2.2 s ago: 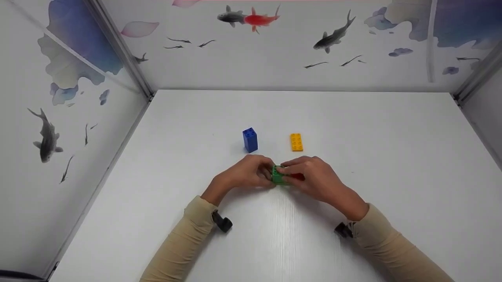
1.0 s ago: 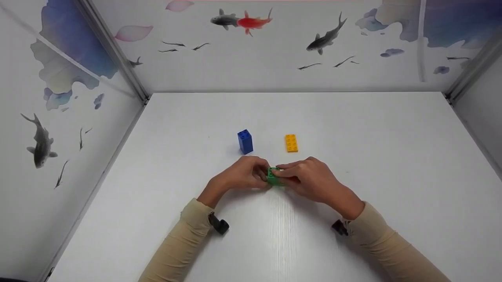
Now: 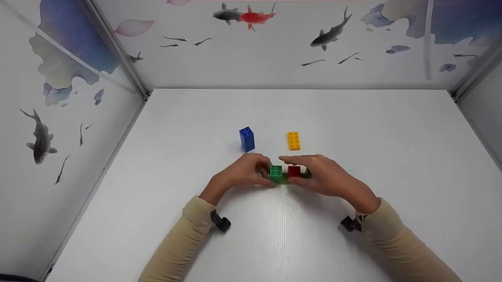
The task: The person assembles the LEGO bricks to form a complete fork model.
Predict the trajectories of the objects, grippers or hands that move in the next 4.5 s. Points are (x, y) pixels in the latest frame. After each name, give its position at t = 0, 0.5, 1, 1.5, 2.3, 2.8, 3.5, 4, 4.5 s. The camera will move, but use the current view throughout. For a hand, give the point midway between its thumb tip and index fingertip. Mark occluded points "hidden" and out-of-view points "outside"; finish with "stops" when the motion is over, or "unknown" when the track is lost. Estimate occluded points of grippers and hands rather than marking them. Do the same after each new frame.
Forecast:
green and red LEGO fork head: (292, 175) (294, 176) (294, 176) (303, 163) (317, 142) (318, 139) (318, 140) (315, 142) (306, 158)
yellow LEGO plate: (293, 140) (293, 140) (293, 140) (293, 140) (293, 140) (293, 143) (289, 143) (300, 154) (299, 173)
left hand: (277, 180) (277, 181) (277, 181) (280, 174) (296, 146) (299, 144) (295, 146) (295, 156) (292, 171)
right hand: (288, 172) (312, 180) (313, 180) (322, 168) (336, 152) (337, 149) (336, 149) (333, 152) (324, 164)

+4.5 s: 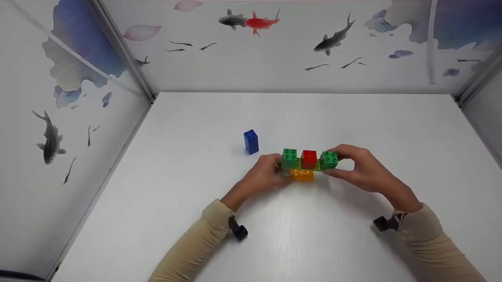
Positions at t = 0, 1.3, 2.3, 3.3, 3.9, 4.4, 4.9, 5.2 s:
green and red LEGO fork head: (309, 161) (304, 165) (302, 169) stops
left hand: (296, 174) (287, 168) (285, 172) (286, 173) (286, 174) (286, 174) (286, 174) (288, 170)

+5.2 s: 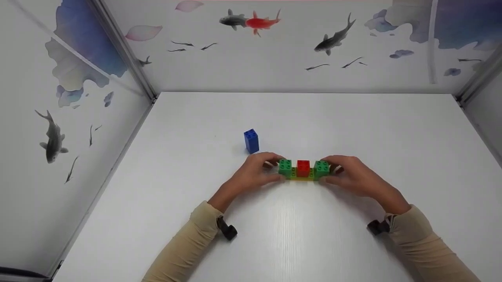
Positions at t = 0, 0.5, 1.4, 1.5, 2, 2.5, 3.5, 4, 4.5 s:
green and red LEGO fork head: (303, 170) (303, 170) (303, 170) (303, 170) (302, 170) (301, 166) (305, 150) stops
yellow LEGO plate: (302, 179) (302, 179) (302, 179) (302, 179) (301, 180) (300, 176) (302, 161) stops
tall blue LEGO brick: (251, 141) (251, 141) (251, 141) (251, 141) (253, 141) (260, 145) (290, 168) (297, 173) (296, 173)
left hand: (288, 169) (269, 135) (252, 134) (253, 135) (256, 137) (263, 141) (291, 160) (299, 166) (282, 153)
right hand: (324, 175) (324, 175) (324, 175) (324, 175) (323, 175) (323, 172) (325, 158) stops

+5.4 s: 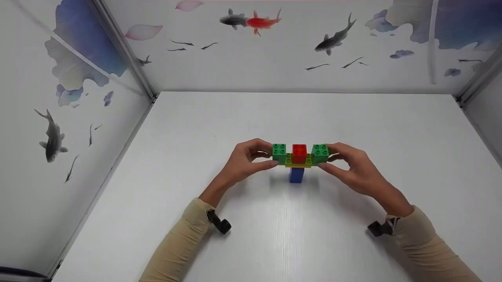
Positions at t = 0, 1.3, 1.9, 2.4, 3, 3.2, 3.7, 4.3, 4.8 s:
left hand: (279, 158) (279, 160) (283, 158) (285, 154) (287, 153) (287, 153) (287, 153) (285, 149) (284, 146)
right hand: (322, 159) (322, 159) (325, 158) (326, 158) (328, 157) (328, 157) (329, 157) (332, 149) (329, 150)

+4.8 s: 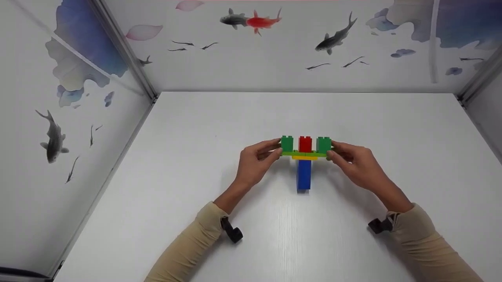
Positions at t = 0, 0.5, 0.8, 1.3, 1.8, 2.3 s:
right hand: (330, 149) (328, 152) (327, 156) stops

